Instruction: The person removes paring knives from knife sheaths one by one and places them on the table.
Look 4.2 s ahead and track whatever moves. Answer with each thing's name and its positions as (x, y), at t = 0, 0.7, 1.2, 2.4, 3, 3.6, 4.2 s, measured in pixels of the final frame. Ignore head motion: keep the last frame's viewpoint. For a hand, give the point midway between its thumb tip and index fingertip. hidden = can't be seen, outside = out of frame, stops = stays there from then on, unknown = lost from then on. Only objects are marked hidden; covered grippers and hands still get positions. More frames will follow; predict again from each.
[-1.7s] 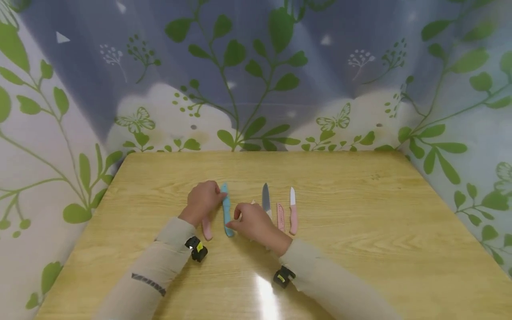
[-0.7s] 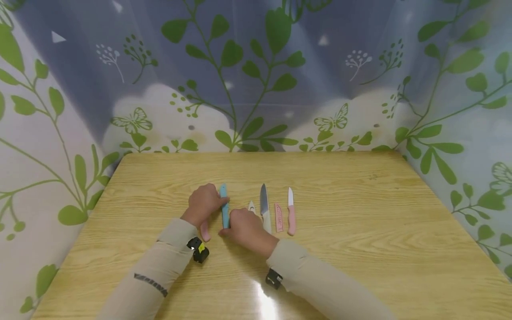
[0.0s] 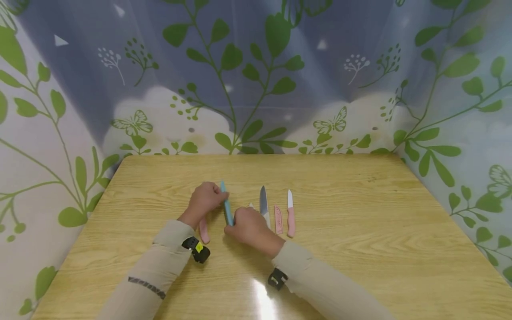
blue-handled paring knife: (229, 215) (234, 204) (240, 196) (256, 183) (259, 193) stops
blue knife sheath: (225, 195) (227, 180) (222, 172) (224, 184) (231, 195) stops
left hand: (227, 195) (232, 182) (225, 171) (231, 182) (237, 193) stops
right hand: (234, 226) (238, 218) (245, 207) (265, 185) (265, 190) stops

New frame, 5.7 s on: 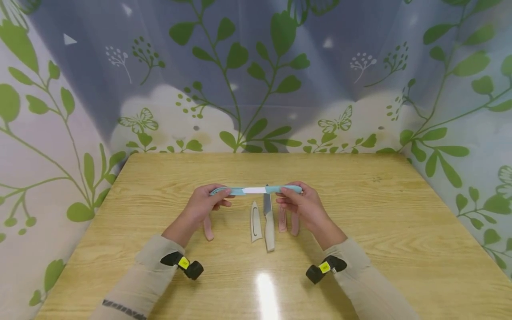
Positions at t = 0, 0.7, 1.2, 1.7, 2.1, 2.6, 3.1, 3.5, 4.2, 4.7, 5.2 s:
blue-handled paring knife: (271, 189) (273, 183) (271, 186) (254, 199) (246, 206) (241, 214) (239, 216) (239, 220) (239, 221) (234, 221) (238, 215)
blue knife sheath: (226, 191) (222, 191) (223, 192) (229, 200) (229, 210) (231, 216) stops
left hand: (233, 189) (226, 189) (227, 192) (232, 200) (230, 212) (230, 216) (229, 218) (228, 219) (228, 220) (228, 220) (228, 205)
right hand: (282, 187) (282, 187) (267, 194) (253, 206) (247, 212) (243, 219) (242, 221) (241, 221) (243, 221) (242, 221) (238, 214)

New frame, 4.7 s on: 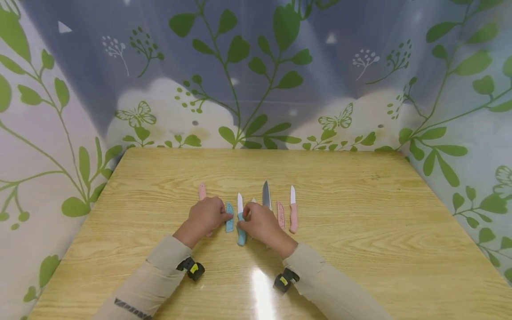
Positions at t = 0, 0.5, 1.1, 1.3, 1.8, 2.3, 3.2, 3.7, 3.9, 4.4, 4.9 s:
pink-handled paring knife: (212, 224) (212, 224) (212, 224) (212, 224) (212, 224) (212, 224) (210, 224) (215, 219) (222, 215) (239, 206) (246, 190)
pink knife sheath: (202, 192) (202, 192) (202, 192) (202, 192) (202, 192) (202, 192) (207, 201) (212, 190) (214, 183) (217, 175) (217, 179)
left hand: (227, 217) (227, 202) (212, 184) (208, 185) (203, 191) (204, 198) (206, 201) (211, 185) (213, 174) (214, 160) (216, 169)
right hand: (242, 218) (238, 210) (225, 211) (219, 215) (209, 228) (209, 232) (211, 233) (216, 226) (220, 220) (235, 209) (253, 193)

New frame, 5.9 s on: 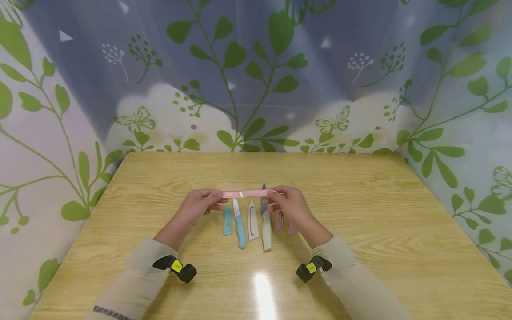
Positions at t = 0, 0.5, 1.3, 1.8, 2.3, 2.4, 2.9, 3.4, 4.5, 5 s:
pink-handled paring knife: (251, 193) (252, 195) (249, 190) (246, 195) (245, 202) (245, 204) (247, 202) (247, 202) stops
pink knife sheath: (226, 195) (227, 198) (222, 188) (222, 185) (224, 186) (225, 187) (225, 193) (224, 194) (222, 191) (218, 188)
right hand: (268, 190) (268, 191) (258, 188) (254, 197) (251, 206) (252, 207) (257, 204) (257, 204) (260, 201) (261, 200)

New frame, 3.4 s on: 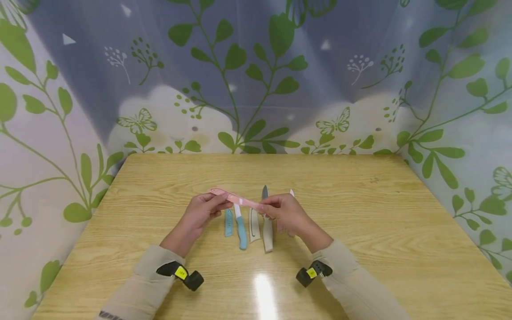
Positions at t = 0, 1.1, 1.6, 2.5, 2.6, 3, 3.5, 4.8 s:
pink-handled paring knife: (248, 203) (251, 201) (248, 199) (249, 191) (249, 185) (247, 187) (227, 202) (218, 223)
pink knife sheath: (226, 195) (223, 192) (219, 189) (202, 190) (202, 189) (205, 191) (203, 205) (205, 219)
left hand: (230, 194) (226, 190) (223, 186) (208, 187) (209, 188) (212, 192) (209, 200) (207, 217)
right hand: (258, 205) (261, 202) (262, 201) (263, 195) (261, 192) (246, 200) (227, 213) (221, 227)

